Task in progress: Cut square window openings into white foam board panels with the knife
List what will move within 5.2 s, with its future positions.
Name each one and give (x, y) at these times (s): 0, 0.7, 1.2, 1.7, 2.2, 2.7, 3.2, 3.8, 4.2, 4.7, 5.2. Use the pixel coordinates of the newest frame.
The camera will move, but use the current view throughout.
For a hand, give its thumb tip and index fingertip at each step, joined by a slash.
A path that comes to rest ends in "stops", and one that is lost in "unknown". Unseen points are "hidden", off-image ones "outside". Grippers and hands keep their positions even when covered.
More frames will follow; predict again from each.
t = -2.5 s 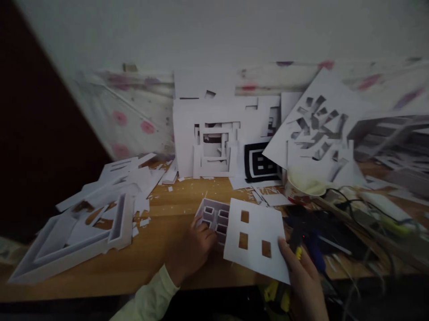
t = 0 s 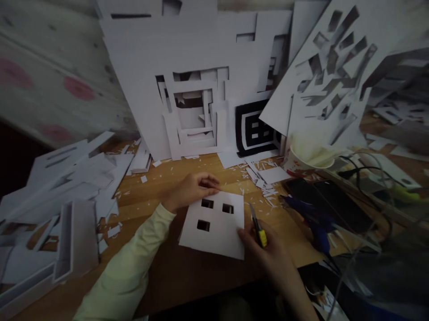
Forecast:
yellow and black utility knife: (262, 236) (254, 231) (257, 234) (255, 230) (255, 228) (254, 227) (255, 228) (252, 226) (253, 227) (253, 228) (252, 230)
left hand: (220, 190)/(219, 185) (190, 204)/(193, 191) (192, 207)/(195, 196) (192, 203)/(195, 191) (191, 204)/(193, 193) (191, 204)/(193, 192) (192, 196)/(191, 180) (204, 199)/(209, 198) (204, 197)/(204, 200) (204, 196)/(206, 199) (205, 199)/(207, 200)
right hand: (240, 226)/(247, 236) (235, 222)/(237, 233) (237, 223)/(243, 239) (236, 219)/(236, 231) (235, 217)/(236, 230) (234, 216)/(233, 228) (235, 219)/(232, 225) (236, 221)/(231, 222) (236, 221)/(233, 224) (237, 223)/(236, 228) (236, 223)/(237, 232)

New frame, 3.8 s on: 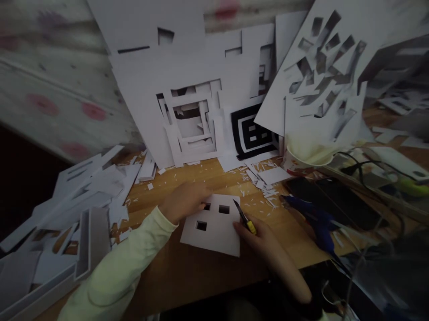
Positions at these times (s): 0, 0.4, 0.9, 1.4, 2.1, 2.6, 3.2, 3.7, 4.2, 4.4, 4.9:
small white foam box with four inner window frames: hidden hidden (212, 233) (212, 235) (215, 234) (222, 236) hidden hidden hidden hidden hidden
yellow and black utility knife: (250, 226) (251, 226) (251, 228) (250, 229) (250, 228) (266, 232) (266, 235) (267, 235) (267, 239) stops
left hand: (204, 202)/(209, 201) (204, 200)/(204, 203) (203, 199)/(205, 202) (205, 202)/(207, 203) (205, 201)/(206, 200) (206, 212)/(201, 209) (217, 270)/(211, 249) (217, 262)/(215, 252) (210, 261)/(212, 252) stops
right hand: (234, 222)/(231, 223) (234, 222)/(232, 225) (234, 223)/(235, 229) (233, 223)/(236, 232) (233, 222)/(240, 234) (244, 228)/(245, 215) (244, 229)/(242, 216) (244, 228)/(242, 218) (243, 233)/(241, 218) (244, 234)/(242, 220) (244, 234)/(243, 222)

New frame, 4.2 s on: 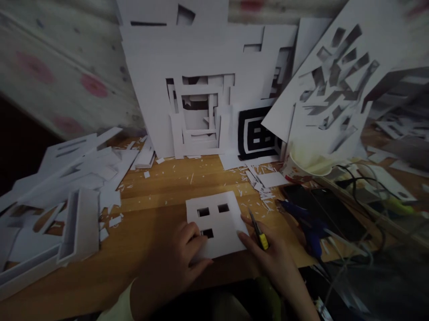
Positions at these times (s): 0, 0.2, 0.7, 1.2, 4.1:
white foam panel with three window cutouts: (215, 226) (216, 225) (216, 225) (216, 225) (198, 194)
yellow and black utility knife: (263, 240) (263, 241) (264, 242) (264, 242) (273, 261)
left hand: (203, 256)/(206, 247) (205, 256)/(207, 246) (205, 256)/(207, 245) (205, 255)/(206, 245) (185, 181)/(189, 177)
right hand: (240, 231)/(238, 217) (240, 233)/(239, 219) (241, 233)/(240, 220) (241, 233)/(239, 218) (249, 246)/(248, 235)

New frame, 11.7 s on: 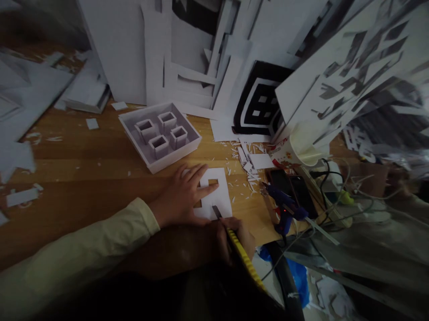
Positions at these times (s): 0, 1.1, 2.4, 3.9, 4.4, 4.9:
yellow and black utility knife: (242, 253) (248, 250) (246, 245) hidden hidden (252, 237)
right hand: (220, 223)/(221, 226) (221, 215)/(220, 214) (219, 213)/(218, 215) unknown

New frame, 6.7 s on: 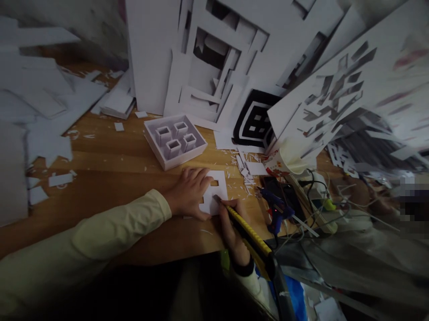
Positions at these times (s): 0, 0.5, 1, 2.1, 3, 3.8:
yellow and black utility knife: (249, 235) (248, 235) (246, 235) hidden (241, 269) (251, 262)
left hand: (207, 216)/(211, 182) (207, 214)/(210, 182) (209, 214)/(211, 182) (211, 204)/(212, 166) (207, 220)/(202, 208) (205, 217)/(199, 207)

